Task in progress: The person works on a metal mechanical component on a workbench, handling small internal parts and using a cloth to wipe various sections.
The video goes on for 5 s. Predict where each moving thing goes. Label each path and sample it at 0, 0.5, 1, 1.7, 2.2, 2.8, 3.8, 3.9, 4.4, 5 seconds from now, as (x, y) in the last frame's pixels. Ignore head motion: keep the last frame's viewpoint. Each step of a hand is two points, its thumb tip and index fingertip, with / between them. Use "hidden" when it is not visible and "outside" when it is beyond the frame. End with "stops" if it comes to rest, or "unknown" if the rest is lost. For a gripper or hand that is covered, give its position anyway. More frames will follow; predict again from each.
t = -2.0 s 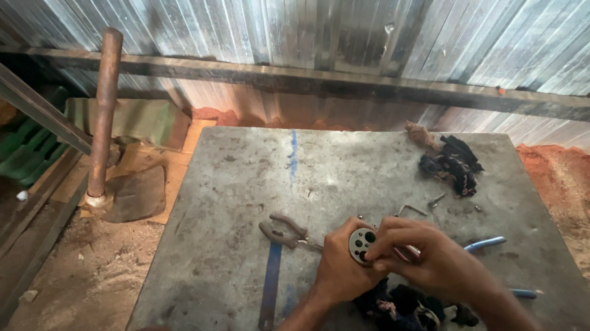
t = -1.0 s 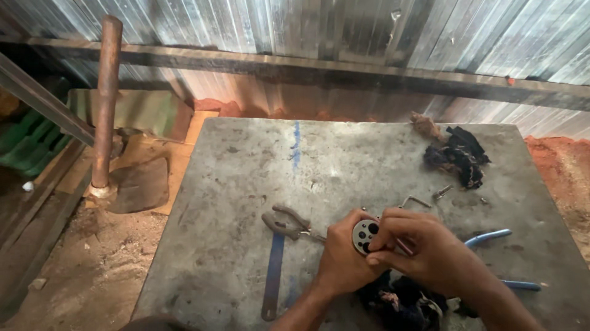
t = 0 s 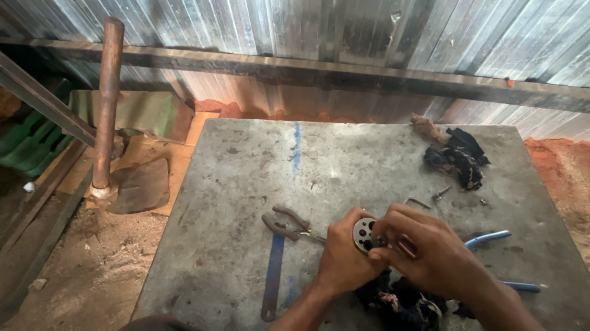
steel cylindrical pump body with green flange: (365, 234) (365, 231) (365, 233) (365, 234) (365, 232) (356, 205) stops
left hand: (390, 245)/(376, 227) (390, 243)/(374, 226) (393, 246)/(375, 226) (397, 246)/(377, 224) (393, 245)/(376, 225) (380, 217)/(363, 194) (382, 208)/(362, 186) stops
right hand: (372, 258)/(373, 240) (370, 250)/(379, 246) (375, 263)/(372, 245) (375, 252)/(382, 247) (376, 253)/(380, 248) (375, 219)/(363, 214) (372, 204)/(367, 195) (373, 204)/(366, 196) (379, 205)/(363, 201) (370, 211)/(369, 204)

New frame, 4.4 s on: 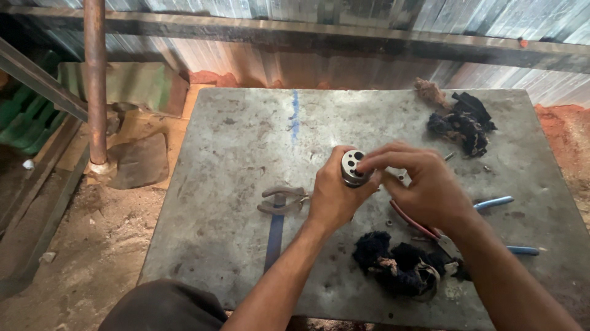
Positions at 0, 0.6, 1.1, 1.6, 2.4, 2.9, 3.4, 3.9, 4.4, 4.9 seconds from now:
right hand: (376, 173)/(360, 169) (367, 179)/(366, 173) (375, 182)/(368, 177) (376, 184)/(364, 180) (381, 182)/(366, 175) (370, 187)/(370, 179) (376, 186)/(369, 178) (377, 188)/(369, 178) (376, 185)/(368, 179) (369, 188)/(366, 180)

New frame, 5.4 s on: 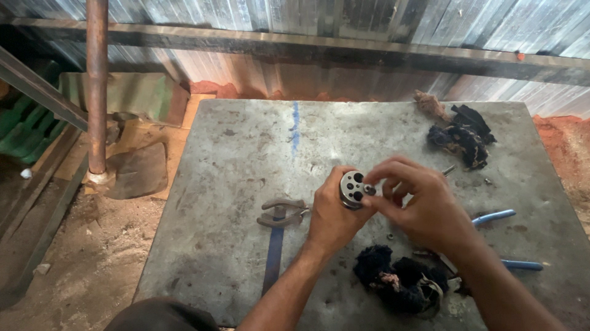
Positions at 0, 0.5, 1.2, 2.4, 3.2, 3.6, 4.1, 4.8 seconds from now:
steel cylindrical pump body with green flange: (354, 189) (355, 189) (350, 190) (302, 166) (306, 163) (304, 159) (308, 164) (309, 168)
small metal socket screw: (369, 190) (366, 188) (364, 190) (313, 163) (318, 156) (315, 148) (319, 160) (318, 165)
left hand: (381, 198)/(360, 177) (379, 197)/(359, 177) (377, 198)/(356, 175) (324, 174)/(308, 154) (329, 168)/(305, 146) (323, 165)/(300, 141) (327, 171)/(308, 147) (326, 177)/(315, 153)
right hand: (367, 205)/(362, 187) (419, 177)/(423, 169) (419, 202)/(408, 188) (409, 194)/(418, 168) (402, 203)/(409, 176) (397, 210)/(402, 179) (364, 237)/(361, 185) (363, 236)/(358, 181)

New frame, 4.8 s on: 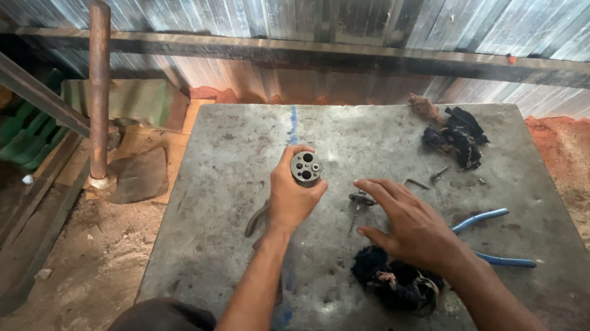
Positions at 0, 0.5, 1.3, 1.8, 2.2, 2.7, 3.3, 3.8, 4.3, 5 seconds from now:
steel cylindrical pump body with green flange: (306, 169) (305, 172) (324, 170) (310, 185) (311, 184) (311, 185) (291, 183) stops
perforated metal disc with shaft: (361, 200) (361, 200) (361, 200) (361, 200) (361, 200) (361, 200) (362, 198) (364, 190) (371, 193) (356, 169)
small metal socket screw: (315, 166) (315, 173) (337, 166) hidden hidden hidden hidden hidden hidden hidden
left hand: (323, 178)/(312, 154) (331, 175)/(304, 139) (327, 187)/(313, 153) (306, 206)/(313, 166) (303, 193)/(313, 170) (311, 199)/(315, 166) (353, 193)/(355, 167) (365, 210)/(372, 171) (367, 191)/(371, 179) (344, 156)/(362, 154)
right hand: (360, 235)/(354, 181) (358, 235)/(353, 182) (375, 223)/(369, 172) (377, 222)/(373, 171) (378, 220)/(375, 170) (381, 220)/(379, 173) (368, 207)/(372, 198) (373, 189)/(374, 180) (386, 180)/(380, 170) (369, 173)/(358, 152)

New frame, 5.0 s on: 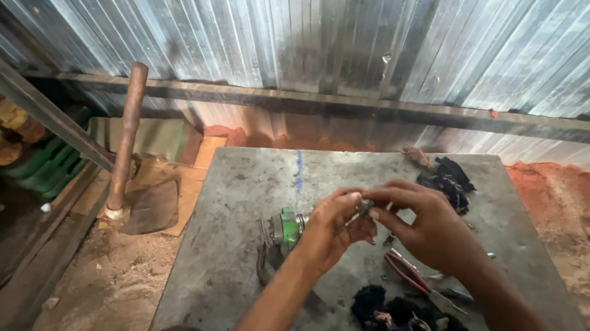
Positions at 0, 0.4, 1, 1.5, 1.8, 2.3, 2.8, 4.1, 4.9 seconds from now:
perforated metal disc with shaft: (362, 208) (372, 231) (373, 240) (373, 238) (377, 237) (378, 237) (387, 241) (393, 253) (355, 230)
dark cloth rag: (392, 312) (392, 312) (392, 312) (392, 312) (392, 312) (392, 312) (392, 312) (392, 312) (375, 310)
left hand: (352, 196)/(368, 194) (359, 222)/(371, 219) (361, 226)/(383, 222) (362, 222)/(381, 227) (358, 221)/(378, 231) (364, 224)/(392, 244) (413, 273)/(379, 220) (408, 280)/(384, 234) (328, 215)/(362, 218)
right hand: (375, 211)/(364, 193) (384, 238)/(377, 223) (382, 245)/(375, 232) (384, 244)/(374, 229) (385, 238)/(373, 228) (389, 232)/(381, 230) (397, 229)/(393, 239) (400, 242)/(392, 243) (381, 320)/(398, 307)

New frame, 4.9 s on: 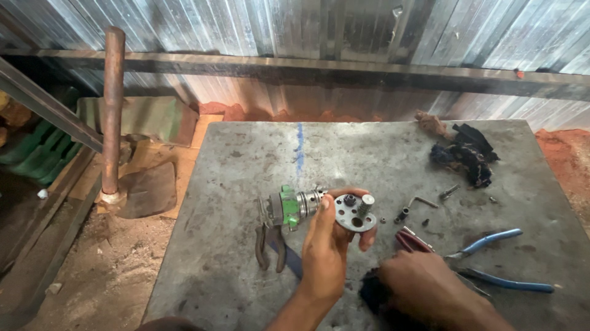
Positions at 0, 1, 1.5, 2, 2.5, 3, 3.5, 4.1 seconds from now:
perforated metal disc with shaft: (355, 213) (365, 220) (379, 232) (363, 222) (357, 216) (363, 208) (386, 219) (394, 217)
dark cloth rag: (378, 294) (406, 250) (414, 240) (402, 250) (400, 270) (409, 282) (446, 272) (447, 261)
left hand: (324, 198)/(363, 199) (393, 237)/(361, 193) (400, 256)/(372, 213) (388, 233)/(359, 207) (380, 229)/(350, 202) (389, 224)/(357, 195) (414, 233)/(383, 204) (418, 233)/(386, 193)
right hand: (385, 306)/(403, 291) (388, 232)/(380, 224) (392, 221)/(390, 215) (381, 231)/(377, 216) (374, 225)/(374, 210) (382, 217)/(379, 200) (409, 237)/(400, 206) (419, 236)/(402, 206)

